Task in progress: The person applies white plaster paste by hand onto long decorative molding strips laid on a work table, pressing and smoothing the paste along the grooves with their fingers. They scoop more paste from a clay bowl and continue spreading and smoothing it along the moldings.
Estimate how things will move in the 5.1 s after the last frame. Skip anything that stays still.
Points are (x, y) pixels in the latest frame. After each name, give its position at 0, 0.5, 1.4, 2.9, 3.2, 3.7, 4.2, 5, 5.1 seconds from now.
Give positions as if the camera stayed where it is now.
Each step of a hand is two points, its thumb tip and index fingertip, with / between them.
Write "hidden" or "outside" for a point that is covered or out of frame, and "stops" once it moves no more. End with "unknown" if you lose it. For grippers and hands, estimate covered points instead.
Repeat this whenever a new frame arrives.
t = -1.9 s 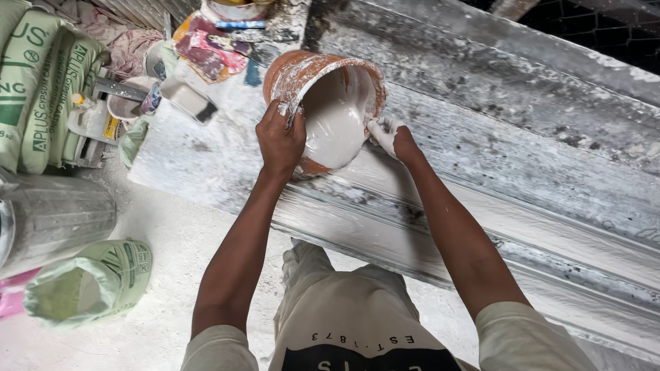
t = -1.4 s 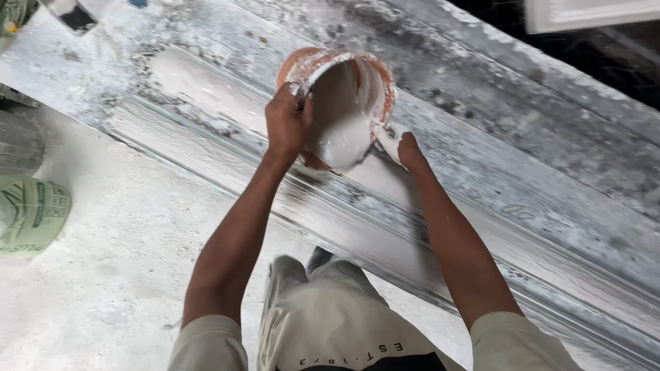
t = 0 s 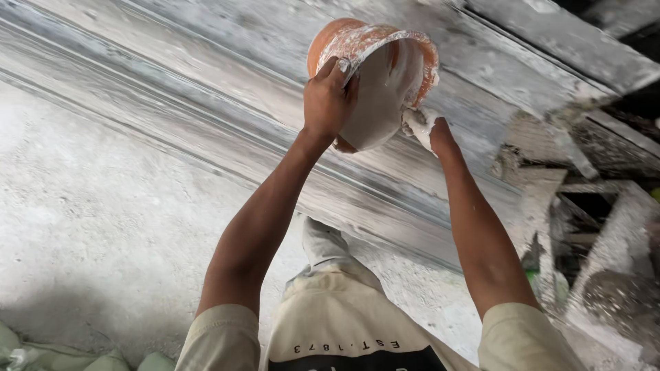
orange plaster-stained bucket: (372, 85) (475, 135) (284, 138) outside outside outside outside outside outside
left hand: (356, 75)/(352, 70) (466, 122)/(462, 116) (215, 157)/(220, 172) outside outside outside outside outside outside
right hand: (404, 111)/(400, 115) (500, 149)/(493, 152) (338, 103)/(347, 103) outside outside outside outside outside outside

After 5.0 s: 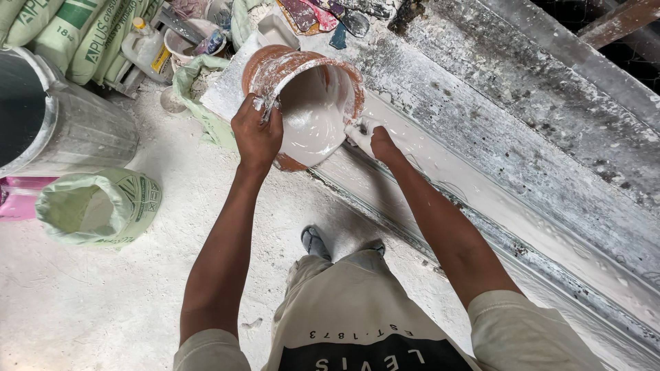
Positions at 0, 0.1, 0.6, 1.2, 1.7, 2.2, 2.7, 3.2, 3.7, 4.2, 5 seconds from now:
orange plaster-stained bucket: (304, 106) (306, 107) (306, 106) (325, 108) (391, 144) (525, 236) outside outside outside outside outside
left hand: (273, 105)/(272, 98) (274, 106)/(275, 100) (280, 111)/(281, 105) (305, 123)/(306, 117) (387, 180)/(389, 174) (541, 293)/(558, 292) outside outside outside outside outside
right hand: (345, 125)/(348, 129) (346, 126)/(348, 129) (349, 127)/(353, 130) (359, 134)/(358, 130) (410, 171)/(405, 165) (519, 247)/(513, 240) (636, 324)/(626, 315) outside outside outside outside

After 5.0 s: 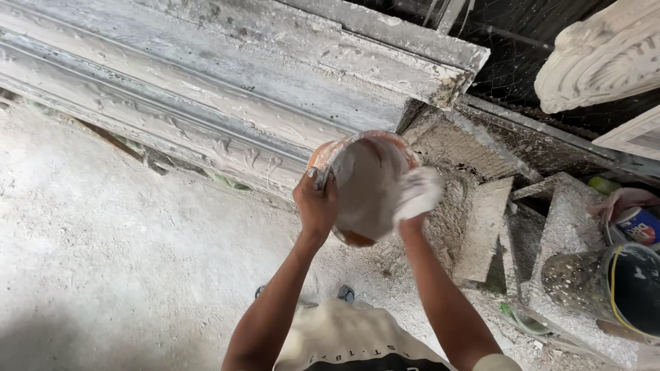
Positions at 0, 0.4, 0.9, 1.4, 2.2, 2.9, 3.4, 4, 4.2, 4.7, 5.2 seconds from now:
orange plaster-stained bucket: (364, 188) (376, 195) (377, 172) (399, 188) (229, 154) (27, 138) outside outside outside outside outside
left hand: (329, 176)/(327, 173) (349, 188)/(348, 182) (368, 185)/(365, 177) (394, 209)/(389, 199) (195, 181)/(199, 193) outside outside outside outside outside outside
right hand: (430, 164)/(419, 153) (328, 205)/(323, 191) (358, 176)/(358, 163) (355, 195)/(355, 183) (368, 165)/(360, 170) (202, 106)/(203, 120) (60, 60)/(68, 71) (39, 56)/(45, 69) outside outside outside

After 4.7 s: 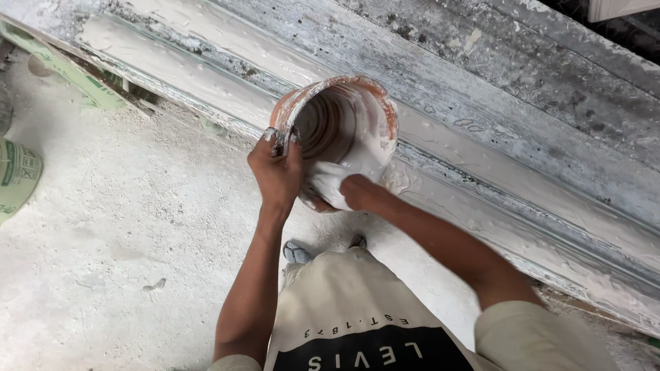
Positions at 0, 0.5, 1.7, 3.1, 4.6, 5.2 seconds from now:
orange plaster-stained bucket: (335, 141) (363, 109) (356, 112) (348, 111) (349, 100) (189, 123)
left hand: (293, 139)/(292, 137) (347, 115)/(347, 108) (318, 118)/(316, 112) (304, 125)/(300, 126) (321, 121)/(319, 114) (162, 157)/(165, 160)
right hand: (318, 184)/(321, 187) (367, 125)/(359, 115) (414, 116)/(414, 133) (319, 119)/(311, 105) (351, 101)/(336, 94) (330, 90)/(324, 103)

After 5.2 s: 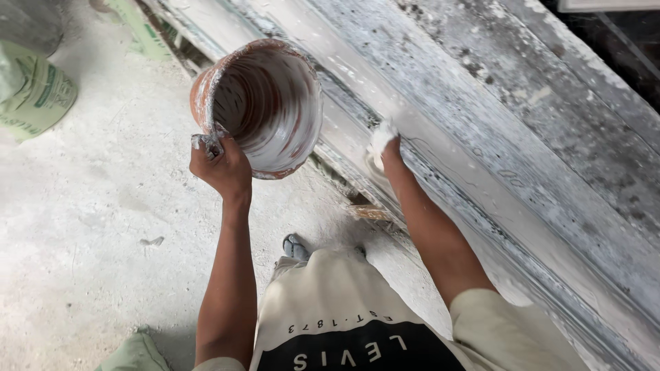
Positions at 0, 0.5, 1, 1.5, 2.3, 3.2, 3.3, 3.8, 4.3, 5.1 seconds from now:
orange plaster-stained bucket: (258, 108) (206, 90) outside outside outside outside stops
blue profile scraper: hidden hidden hidden outside outside outside outside outside outside (127, 22)
left hand: (220, 133)/(223, 137) (170, 112)/(168, 111) outside outside outside outside outside outside outside (144, 51)/(144, 48)
right hand: (391, 107)/(380, 119) (303, 49)/(296, 54) (200, 59)/(204, 50) (247, 20)/(262, 2) outside (318, 57)/(307, 66) (320, 72)/(309, 80) (335, 91)/(321, 93) (329, 63)/(317, 70) (250, 52)/(250, 53)

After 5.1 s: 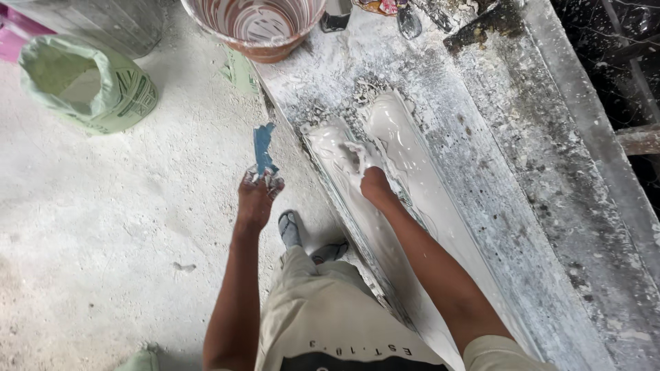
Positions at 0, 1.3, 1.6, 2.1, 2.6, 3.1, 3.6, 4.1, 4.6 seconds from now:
blue profile scraper: (264, 149) (322, 138) (337, 134) (338, 137) (335, 139) (337, 144) (351, 166) (375, 210) (425, 297)
left hand: (267, 171)/(266, 165) (319, 158)/(314, 150) (323, 159)/(321, 148) (322, 162)/(320, 153) (324, 163)/(319, 152) (328, 172)/(320, 163) (342, 199)/(335, 183) (365, 238)/(364, 216) (414, 315)/(412, 294)
right hand: (359, 175)/(358, 172) (345, 136)/(349, 139) (340, 143)/(352, 118) (333, 149)/(349, 118) (333, 147)/(349, 119) (337, 157)/(357, 132) (343, 185)/(366, 149) (367, 228)/(393, 191) (412, 304)/(437, 269)

